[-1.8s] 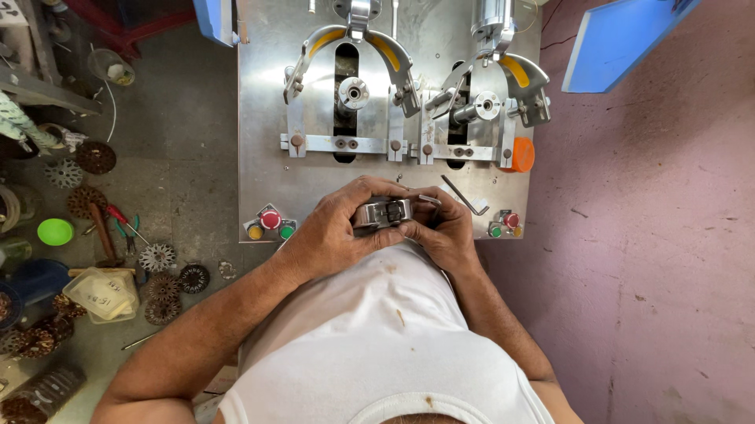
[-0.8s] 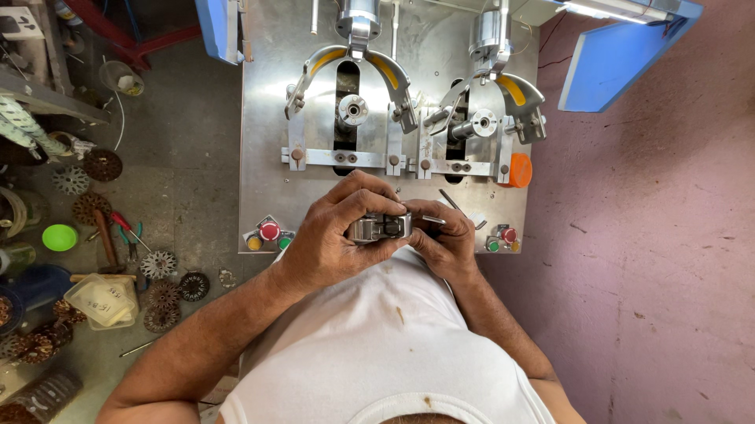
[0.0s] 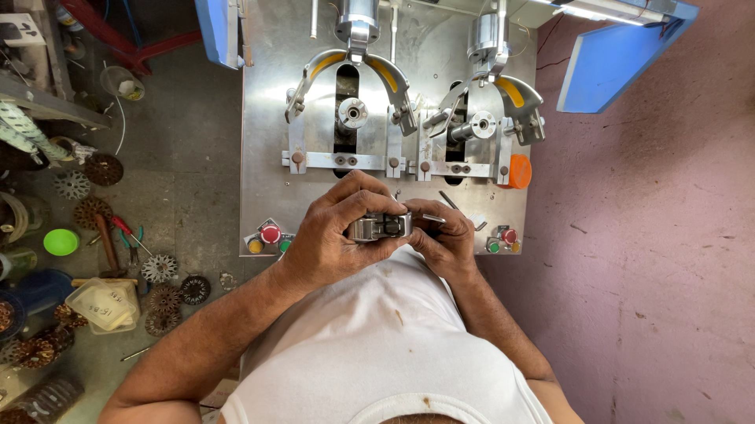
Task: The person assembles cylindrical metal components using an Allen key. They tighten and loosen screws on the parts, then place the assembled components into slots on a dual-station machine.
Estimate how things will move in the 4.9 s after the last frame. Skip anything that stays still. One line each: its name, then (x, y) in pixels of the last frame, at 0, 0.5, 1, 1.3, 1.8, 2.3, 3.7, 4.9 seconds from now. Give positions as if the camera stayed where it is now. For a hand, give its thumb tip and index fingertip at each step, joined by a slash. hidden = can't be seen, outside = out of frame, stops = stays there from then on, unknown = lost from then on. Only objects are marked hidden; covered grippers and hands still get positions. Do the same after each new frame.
round steel fixture with slotted head: (380, 226) (359, 203) (348, 185) (352, 185) (349, 185) (353, 184) (354, 192) (395, 191)
silver Allen key: (431, 218) (430, 190) (383, 209) (384, 203) (382, 199) (388, 209) (391, 211) (433, 234)
left hand: (407, 247)/(401, 211) (374, 206)/(369, 178) (345, 166)/(354, 167) (347, 166)/(357, 166) (342, 167)/(353, 168) (344, 165)/(360, 171) (354, 174)/(362, 175) (374, 210)/(386, 148)
right hand: (409, 234)/(408, 206) (417, 208)/(418, 176) (390, 217)/(388, 204) (396, 220)/(387, 204) (393, 218)/(389, 208) (398, 225)/(404, 213) (393, 220)/(397, 212) (379, 239)/(409, 161)

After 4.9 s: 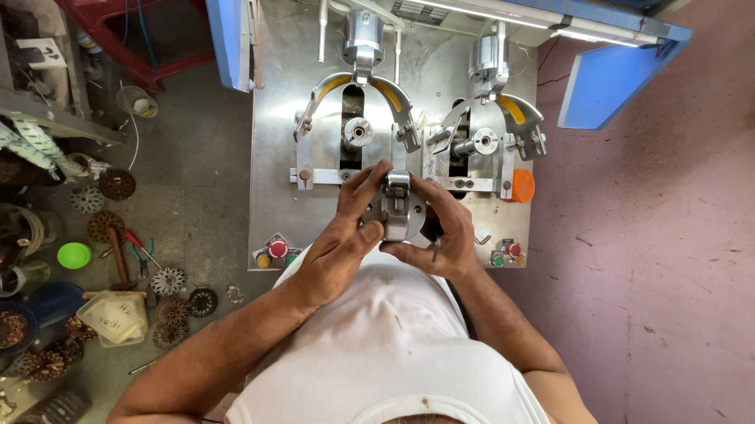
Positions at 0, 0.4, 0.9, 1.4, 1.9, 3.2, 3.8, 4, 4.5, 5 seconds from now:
round steel fixture with slotted head: (398, 207) (383, 238) (390, 243) (389, 242) (389, 244) (388, 243) (348, 204) (342, 197) (351, 201) (351, 197)
silver Allen key: (435, 249) (455, 232) (458, 248) (461, 244) (460, 244) (458, 243) (422, 191) (401, 209) (381, 208) (384, 205)
left hand: (376, 227)/(388, 166) (400, 267)/(393, 221) (411, 261)/(400, 223) (409, 254)/(396, 225) (406, 252)/(395, 226) (407, 252)/(398, 224) (346, 196)/(348, 187) (331, 181)/(341, 179) (335, 178)/(350, 181) (337, 177)/(351, 178)
right hand: (382, 254)/(411, 177) (422, 251)/(404, 213) (416, 244)/(413, 219) (415, 242)/(411, 216) (413, 242)/(409, 217) (413, 239)/(409, 217) (410, 213)/(413, 185) (411, 213)/(401, 198) (392, 216)/(380, 208) (384, 213)/(383, 200)

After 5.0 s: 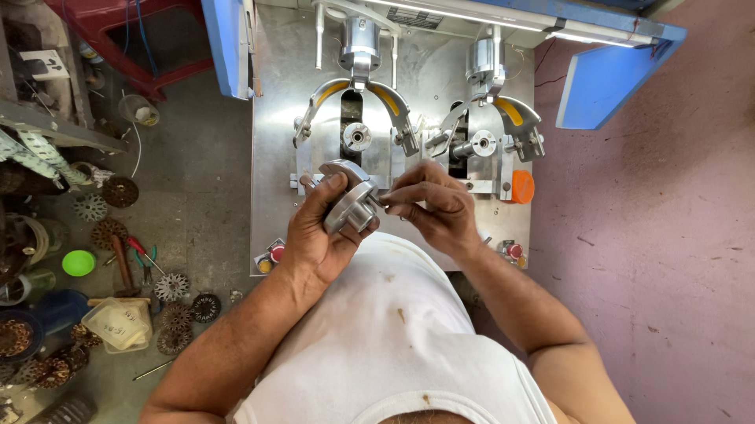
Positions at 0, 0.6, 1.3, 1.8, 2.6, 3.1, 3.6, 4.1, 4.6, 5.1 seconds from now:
round steel fixture with slotted head: (349, 198) (353, 207) (355, 219) (356, 245) (376, 256) (393, 216) (415, 192) (441, 189) (424, 210) (394, 218)
silver Allen key: (381, 205) (384, 219) (390, 243) (393, 230) (392, 225) stops
flat rectangular sharpening stone: hidden hidden hidden hidden hidden hidden hidden hidden (530, 236) (427, 267)
left hand: (335, 178)/(349, 179) (340, 187)/(355, 188) (307, 171)/(359, 190) (311, 207)/(362, 206) (350, 233)/(371, 176) (394, 203)/(402, 198) (406, 152)/(421, 171) (415, 147)/(436, 159) (399, 167)/(429, 186) (374, 177)/(400, 196)
right hand: (381, 213)/(380, 200) (380, 223)/(389, 206) (385, 248)/(387, 239) (381, 228)/(382, 222) (366, 271)/(371, 235) (549, 187)/(576, 159) outside outside (546, 251)/(559, 228) (413, 276)/(432, 251)

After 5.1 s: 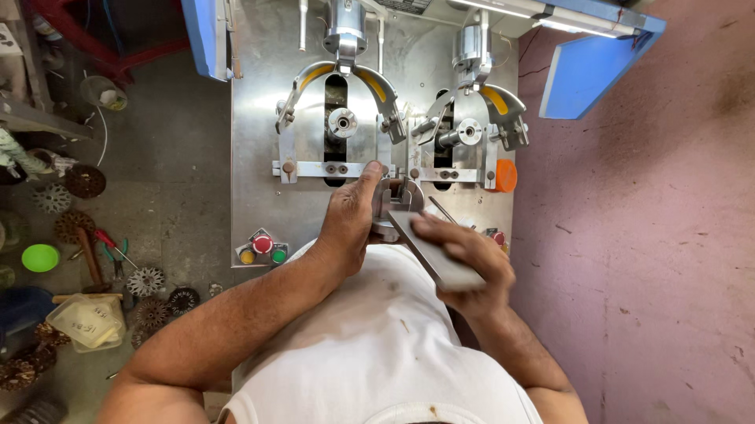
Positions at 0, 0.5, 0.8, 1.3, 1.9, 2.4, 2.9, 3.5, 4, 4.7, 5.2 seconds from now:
round steel fixture with slotted head: (395, 205) (395, 215) (397, 218) (400, 215) (375, 203) (287, 212) (274, 223) (258, 207) (254, 190) (248, 170) (248, 170)
silver Allen key: (389, 210) (389, 210) (389, 210) (389, 210) (389, 210) (389, 210) (389, 210) (362, 226) (391, 165) hidden hidden
flat rectangular sharpening stone: (434, 251) (457, 204) (444, 206) (436, 204) (684, 171) hidden hidden hidden hidden hidden hidden
left hand: (375, 164)/(400, 184) (381, 176)/(400, 164) (386, 178)/(403, 160) (394, 168)/(419, 169) (398, 201)/(397, 187) (313, 214)/(302, 196) (299, 221)/(284, 206) (279, 219)/(270, 199) (283, 198)/(270, 165) outside outside
right hand: (420, 260)/(439, 235) (412, 233)/(443, 190) (401, 225)/(439, 193) (406, 228)/(437, 193) (635, 182)/(702, 163) outside (619, 84)/(632, 68) (377, 240)/(376, 230) (391, 173)/(387, 151) outside outside

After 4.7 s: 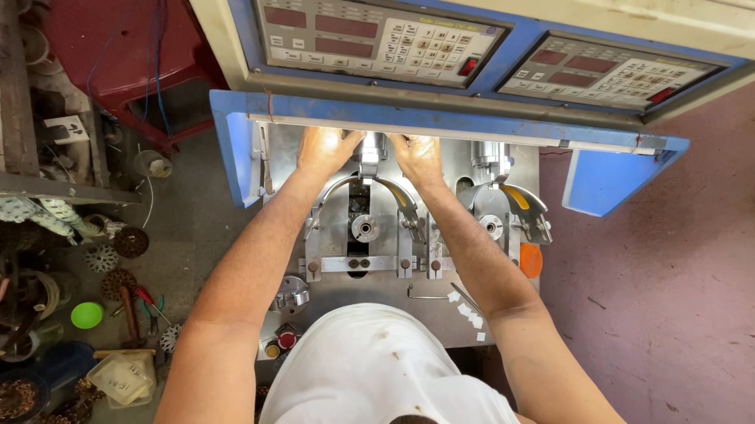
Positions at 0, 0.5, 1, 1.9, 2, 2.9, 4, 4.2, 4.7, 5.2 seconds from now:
left hand: (363, 129)/(356, 116) (372, 118)/(357, 111) (368, 118)/(357, 115) (375, 118)/(357, 109) (377, 119)/(359, 106) (360, 124)/(358, 123) stops
right hand: (387, 129)/(386, 120) (376, 132)/(377, 128) (367, 133)/(370, 135) (373, 133)/(377, 133) (379, 133)/(386, 132) (372, 130)/(380, 122) (375, 131)/(384, 127) (374, 128)/(384, 122) stops

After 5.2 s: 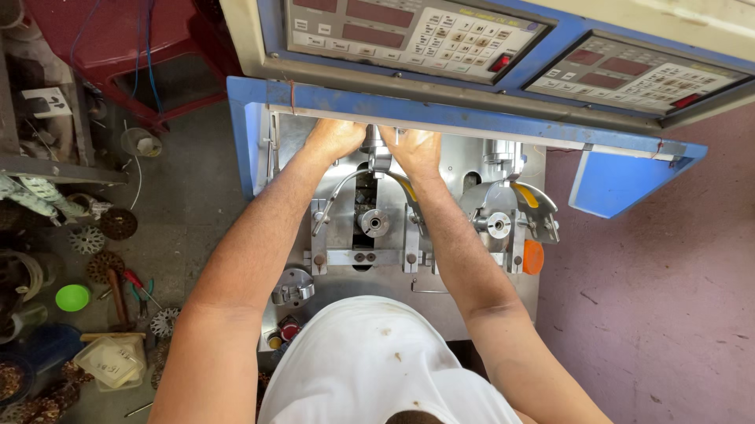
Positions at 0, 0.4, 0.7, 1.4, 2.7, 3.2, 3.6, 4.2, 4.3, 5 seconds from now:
steel cylinder assembly with central bore: (376, 144) (376, 144) (376, 144) (376, 144) (383, 151) (385, 144) (384, 146) (401, 166) (407, 187) (402, 329)
left hand: (368, 109)/(369, 105) (367, 110)/(370, 106) (366, 110)/(370, 106) (375, 134)/(373, 130) (399, 130)/(386, 117) (406, 128)/(394, 116) (404, 144)/(377, 131) (439, 176)/(419, 152) (439, 191)/(394, 157) (384, 307)/(377, 318)
right hand: (384, 117)/(393, 109) (387, 117)/(395, 112) (386, 119)/(399, 110) (438, 116)/(454, 104) (383, 174)/(366, 182) (379, 168)/(367, 180) (375, 176)/(366, 185) (371, 218)/(392, 200) (386, 236)/(431, 211) (398, 339)/(418, 336)

